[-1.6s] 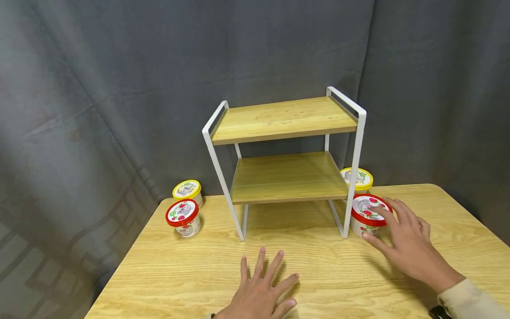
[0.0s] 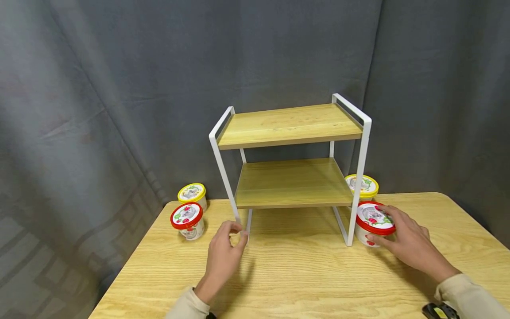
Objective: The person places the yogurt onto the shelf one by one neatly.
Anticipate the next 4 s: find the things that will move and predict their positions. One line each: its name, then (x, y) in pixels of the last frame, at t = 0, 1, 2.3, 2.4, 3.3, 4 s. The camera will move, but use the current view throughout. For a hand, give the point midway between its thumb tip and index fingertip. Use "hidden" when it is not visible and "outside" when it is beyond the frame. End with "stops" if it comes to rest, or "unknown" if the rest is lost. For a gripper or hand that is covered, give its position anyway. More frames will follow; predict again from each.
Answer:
red-lidded strawberry yogurt cup: (374, 224) (375, 224) (379, 208) (375, 204) (361, 164) (352, 128)
left hand: (247, 234) (242, 220) stops
right hand: (379, 222) (381, 224) (389, 210) (386, 206) (378, 163) (369, 119)

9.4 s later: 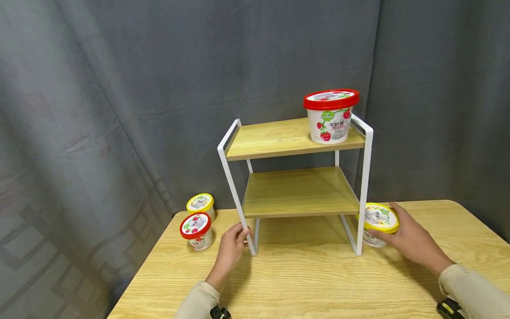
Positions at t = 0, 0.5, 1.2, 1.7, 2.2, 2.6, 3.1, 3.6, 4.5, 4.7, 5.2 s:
yellow-lidded yogurt cup: (379, 224) (393, 262) (395, 296) (368, 290) (352, 272) (342, 237) (331, 201) (327, 197) (323, 186) stops
right hand: (387, 219) (406, 256) (409, 293) (378, 287) (360, 267) (351, 232) (342, 194) (339, 187) (344, 181) (353, 194) (373, 229)

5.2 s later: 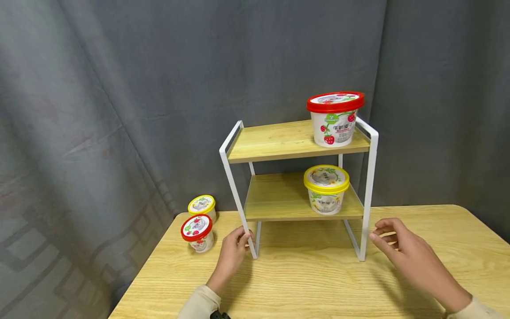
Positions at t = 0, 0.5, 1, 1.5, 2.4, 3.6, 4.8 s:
red-lidded strawberry yogurt cup: (198, 233) (198, 233) (198, 233) (198, 233) (198, 233) (200, 233) (208, 242)
left hand: (255, 238) (254, 238) (254, 237) (255, 239) (199, 231) (195, 231) (203, 240)
right hand: (377, 234) (364, 243) (365, 246) stops

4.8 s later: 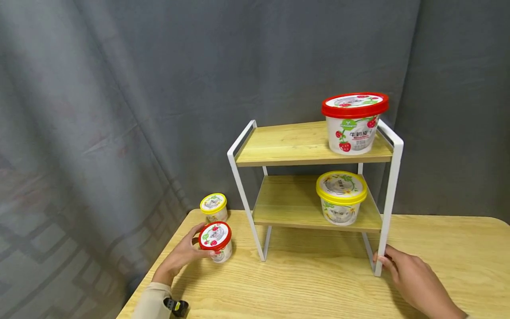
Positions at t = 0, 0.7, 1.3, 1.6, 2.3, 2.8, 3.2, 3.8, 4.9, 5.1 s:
red-lidded strawberry yogurt cup: (217, 242) (224, 249) (240, 258) (243, 264) (273, 271) (275, 272) (272, 255) (261, 188) (272, 133) (273, 131)
left hand: (212, 240) (220, 247) (237, 256) (242, 263) (272, 270) (277, 271) (272, 252) (253, 176) (267, 114) (262, 114)

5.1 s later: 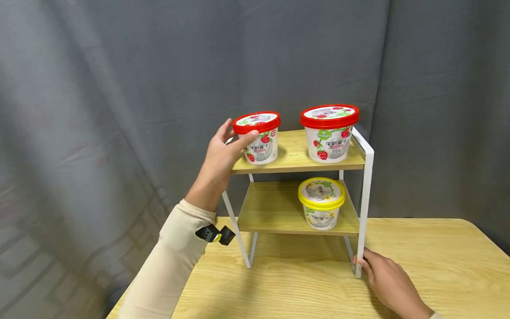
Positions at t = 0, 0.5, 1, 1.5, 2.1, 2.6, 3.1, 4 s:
yellow-lidded yogurt cup: (197, 215) (197, 215) (197, 215) (201, 214) (206, 232) (211, 258) (216, 261) (262, 239)
left hand: (245, 123) (201, 193) (195, 216) (197, 215) (205, 232) (211, 256) (213, 259) (259, 229)

